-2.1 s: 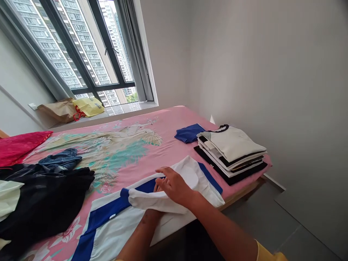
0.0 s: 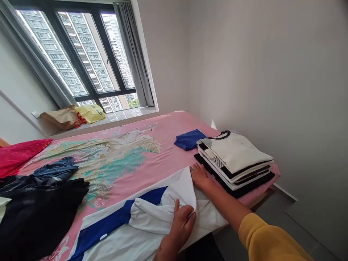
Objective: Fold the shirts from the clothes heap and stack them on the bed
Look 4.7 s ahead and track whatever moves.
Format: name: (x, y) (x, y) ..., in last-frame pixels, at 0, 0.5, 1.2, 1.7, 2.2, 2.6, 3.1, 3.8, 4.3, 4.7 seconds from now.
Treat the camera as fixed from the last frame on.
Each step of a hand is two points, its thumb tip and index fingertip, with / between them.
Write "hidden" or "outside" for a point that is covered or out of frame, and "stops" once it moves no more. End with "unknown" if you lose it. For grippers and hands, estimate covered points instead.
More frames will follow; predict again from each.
white polo shirt with blue collar and cuffs: (155, 213) (156, 214) (148, 228) (152, 229) (150, 230) (148, 230) (152, 228) (157, 225) (148, 231) (145, 231)
left hand: (194, 213)/(193, 219) (193, 213)/(194, 220) (174, 213)/(180, 208) (133, 216)/(133, 213) unknown
right hand: (192, 175)/(189, 169) (191, 166)/(192, 167) (200, 185)/(198, 183) (202, 253)/(197, 249) outside (146, 227)/(150, 209) (150, 237)/(150, 218) (150, 242)/(156, 222) (183, 195)/(181, 195) (182, 177)/(182, 180)

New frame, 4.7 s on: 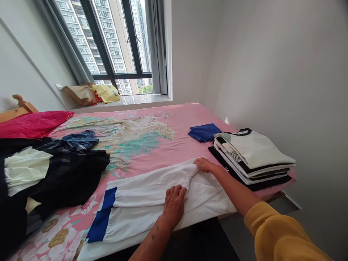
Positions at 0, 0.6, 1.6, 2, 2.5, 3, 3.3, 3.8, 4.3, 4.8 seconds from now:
left hand: (179, 199)/(188, 192) (180, 193)/(186, 188) (185, 198)/(184, 183) (186, 198)/(185, 183) (189, 203)/(190, 189) (188, 203)/(190, 188) (187, 202)/(189, 188) (187, 201)/(189, 188) (187, 201)/(189, 187) (183, 195)/(186, 185)
right hand: (197, 163)/(196, 166) (200, 159)/(199, 159) (206, 165)/(201, 160) (197, 163)/(202, 169) (197, 159)/(197, 163) (198, 159)/(197, 163) (205, 162)/(204, 159) (202, 166)/(199, 163) (193, 163)/(189, 160) (198, 180)/(195, 169)

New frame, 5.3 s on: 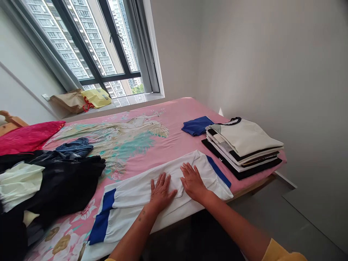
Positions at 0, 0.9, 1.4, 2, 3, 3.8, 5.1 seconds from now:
white polo shirt with blue collar and cuffs: (160, 196) (165, 198) (164, 198) (161, 199) (161, 192) (159, 190) (161, 188)
left hand: (174, 189)/(170, 176) (108, 208)/(104, 205) (107, 208)/(102, 211) (142, 194)/(143, 184) (181, 181)/(180, 170) (183, 182)/(180, 169) (186, 170)/(187, 163)

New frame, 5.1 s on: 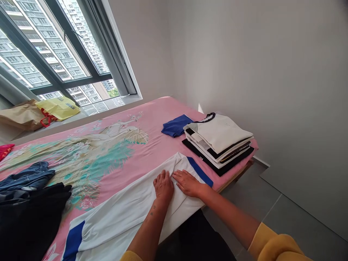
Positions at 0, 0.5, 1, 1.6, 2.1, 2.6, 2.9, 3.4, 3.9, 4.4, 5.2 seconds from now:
left hand: (168, 180)/(169, 171) (166, 180)/(168, 173) (167, 181)/(171, 175) (167, 182)/(170, 174) (159, 175)/(162, 170) (166, 181)/(169, 174) (170, 182)/(173, 175) (161, 189)/(164, 181) (171, 204)/(164, 180) (160, 209)/(164, 207) (157, 205)/(162, 196)
right hand: (177, 184)/(172, 176) (173, 172)/(170, 164) (174, 154)/(175, 160) (175, 155)/(174, 156) (169, 182)/(163, 180) (167, 176)/(163, 169) (179, 160)/(177, 154) (177, 157)/(178, 157) (179, 154)/(182, 156) (179, 156)/(182, 158) (177, 153)/(176, 152)

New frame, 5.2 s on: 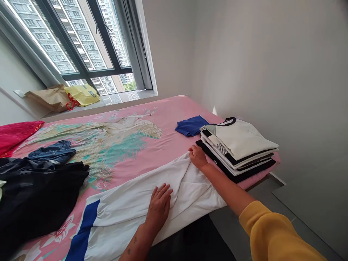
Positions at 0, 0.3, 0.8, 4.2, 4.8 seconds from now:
white polo shirt with blue collar and cuffs: (150, 204) (149, 204) (148, 211) (188, 187) (183, 195)
left hand: (169, 198)/(174, 191) (175, 195)/(176, 182) (171, 208)/(169, 190) (206, 178)/(198, 167) (204, 217)/(194, 191)
right hand: (192, 152)/(190, 150) (189, 153)/(192, 150) (178, 178)/(177, 168) (224, 182)/(206, 176) (188, 197)/(181, 191)

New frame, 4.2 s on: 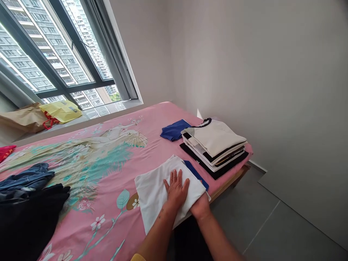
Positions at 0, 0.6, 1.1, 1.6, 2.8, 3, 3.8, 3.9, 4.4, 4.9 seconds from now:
white polo shirt with blue collar and cuffs: (170, 192) (163, 200) (168, 200) (164, 203) (128, 213) (131, 225) stops
left hand: (187, 180)/(181, 171) (185, 218)/(175, 195) (163, 255)/(154, 230) (150, 231)/(151, 221) outside/(118, 252) outside (105, 248)/(97, 233) (107, 256)/(98, 238) outside outside
right hand: (199, 181)/(185, 178) (163, 202)/(158, 197) (135, 195)/(135, 185) (147, 190)/(142, 187) (162, 208)/(156, 209) (171, 218)/(168, 220) (155, 225)/(154, 207) (156, 226)/(155, 208) outside/(177, 238) (182, 260)/(180, 242)

